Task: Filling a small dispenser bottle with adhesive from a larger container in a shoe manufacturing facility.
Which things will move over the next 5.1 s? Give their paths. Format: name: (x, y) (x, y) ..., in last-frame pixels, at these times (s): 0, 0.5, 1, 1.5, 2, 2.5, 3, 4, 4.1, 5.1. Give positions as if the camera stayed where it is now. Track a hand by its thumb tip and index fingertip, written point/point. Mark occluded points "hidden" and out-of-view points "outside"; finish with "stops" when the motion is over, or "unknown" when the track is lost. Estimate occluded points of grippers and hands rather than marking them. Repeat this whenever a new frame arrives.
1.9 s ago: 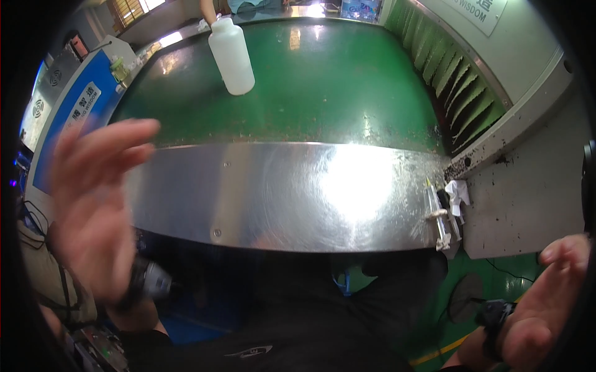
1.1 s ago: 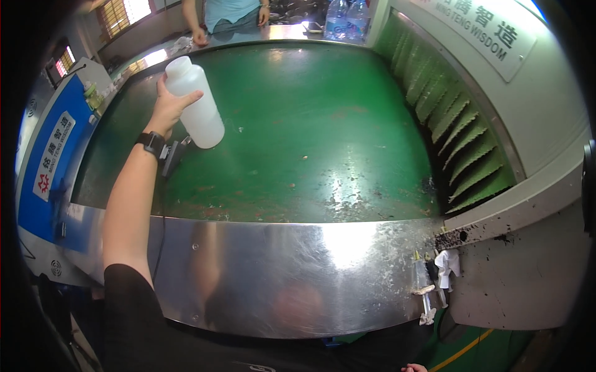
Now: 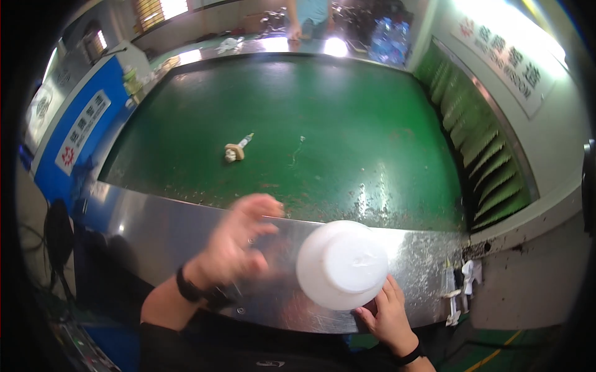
syringe with tape-wrapped flange: (238, 148) (238, 147) (195, 130) (283, 367) outside outside outside (433, 342) (438, 335) (435, 337)
yellow needle tip: (251, 135) (251, 133) (213, 106) (311, 357) (413, 347) hidden hidden hidden hidden (379, 294)
left hand: (263, 262)/(267, 192) (234, 154)/(224, 147) (181, 147)/(187, 137) (251, 367)/(245, 322) (363, 364)/(369, 345) (393, 362)/(397, 360) (392, 354)/(392, 350) (378, 302)/(372, 298) (374, 294)/(368, 290) (306, 309)/(312, 308)
right hand: (358, 310)/(372, 280) (353, 314)/(360, 288) (345, 313)/(362, 283) outside/(357, 353) (386, 370)/(372, 364) outside (377, 363)/(365, 363) (424, 341)/(418, 333) (429, 336)/(425, 326) (431, 336)/(430, 323)

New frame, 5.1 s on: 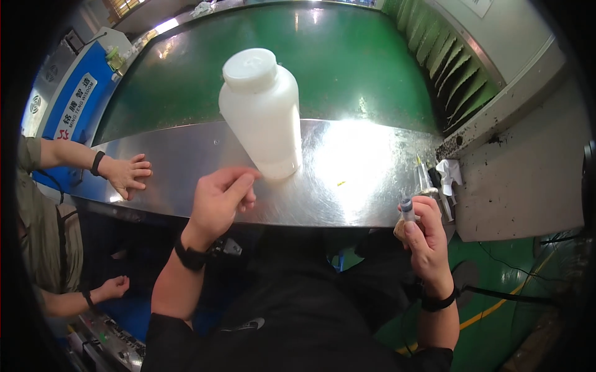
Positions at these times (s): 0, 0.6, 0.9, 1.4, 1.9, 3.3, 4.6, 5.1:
syringe with tape-wrapped flange: (406, 216) (374, 205) (378, 214) (364, 209) (322, 223) (305, 280) (449, 273) (489, 307)
left hand: (254, 176)/(264, 180) (228, 206)/(236, 202) (226, 229)/(232, 223) (242, 274)/(244, 270) (260, 281)/(262, 279) (243, 266)/(245, 263) (443, 283)/(430, 272) (489, 315)/(485, 304)
right hand: (406, 225)/(403, 209) (376, 219)/(374, 205) (377, 222)/(374, 208) (363, 219)/(364, 208) (320, 235)/(322, 218) (320, 287)/(312, 270) (438, 288)/(451, 273) (473, 347)/(479, 330)

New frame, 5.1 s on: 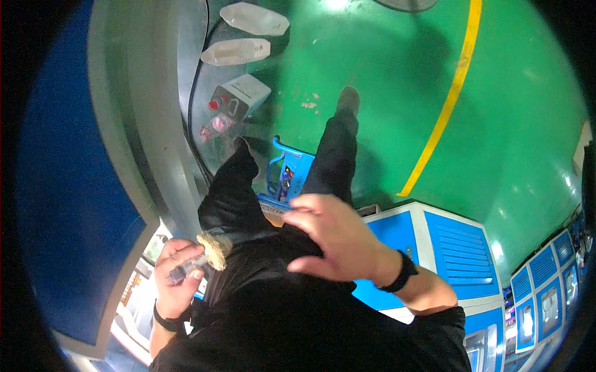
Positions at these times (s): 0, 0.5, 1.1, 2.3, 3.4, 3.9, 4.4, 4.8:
syringe with tape-wrapped flange: (197, 261) (186, 255) (290, 268) (438, 255) (427, 249) (429, 250) (432, 263) (375, 265)
scissors with red and yellow handles: hidden hidden hidden hidden hidden (244, 194) (268, 238) (267, 236)
left hand: (204, 273)/(200, 250) (195, 265)/(192, 248) (294, 269)/(291, 263) (435, 256)/(437, 253) (424, 248)/(428, 246) (425, 251)/(429, 247) (430, 262)/(431, 260) (375, 264)/(381, 264)
right hand: (294, 265)/(287, 218) (351, 254)/(352, 239) (330, 158)/(333, 152) (290, 168)/(290, 171) (292, 180)/(291, 177) (249, 178)/(252, 167) (287, 221)/(277, 225) (331, 154)/(335, 134)

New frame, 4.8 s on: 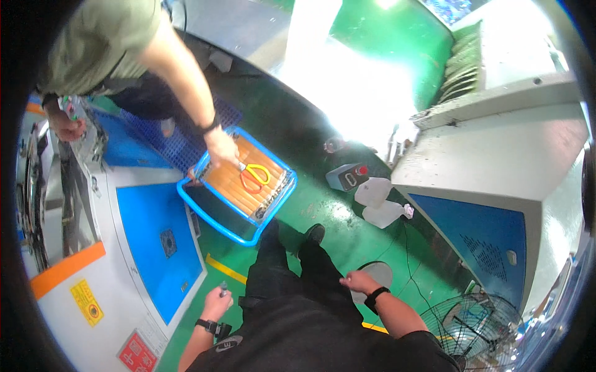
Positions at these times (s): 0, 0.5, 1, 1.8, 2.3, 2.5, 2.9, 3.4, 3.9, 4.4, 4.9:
syringe with tape-wrapped flange: (224, 291) (256, 258) (290, 216) (262, 123) (261, 89) (273, 84) (266, 85) (335, 82) (357, 14) outside hidden
left hand: (230, 294)/(227, 297) (264, 268)/(254, 268) (287, 225)/(283, 224) (257, 120)/(249, 123) (268, 103)/(273, 100) (277, 97)/(289, 97) (266, 89)/(288, 89) (262, 53)/(273, 24) (294, 53)/(308, 24) (289, 61)/(304, 21) (286, 58)/(303, 35)
right hand: (340, 277)/(345, 277) (346, 275)/(350, 280) (357, 259)/(355, 261) (323, 226)/(323, 233) (301, 148)/(300, 149) (279, 120)/(289, 107) (248, 103)/(264, 86) (322, 87)/(326, 80) (355, 19)/(365, 9) outside outside

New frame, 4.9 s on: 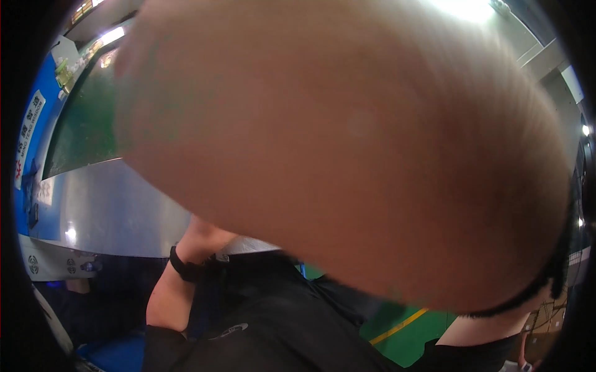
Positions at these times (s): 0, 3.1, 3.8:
left hand: (250, 225)/(245, 185) (159, 166)/(177, 148) (171, 168)/(178, 146)
right hand: (318, 153)/(339, 132) (322, 255)/(320, 251) (331, 257)/(332, 255)

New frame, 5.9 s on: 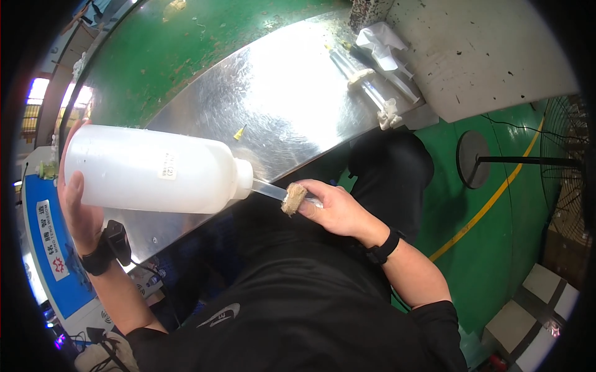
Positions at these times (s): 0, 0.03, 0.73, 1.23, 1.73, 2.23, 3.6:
left hand: (80, 176)/(81, 127) (80, 175)/(82, 127) (77, 179)/(78, 121) (80, 174)/(79, 119) (75, 171)/(77, 112) stops
right hand: (295, 206)/(292, 184) (295, 206)/(293, 184) (286, 209)/(293, 191) (302, 210)/(286, 185) (296, 204)/(292, 180) (297, 204)/(294, 181) (283, 209)/(286, 187)

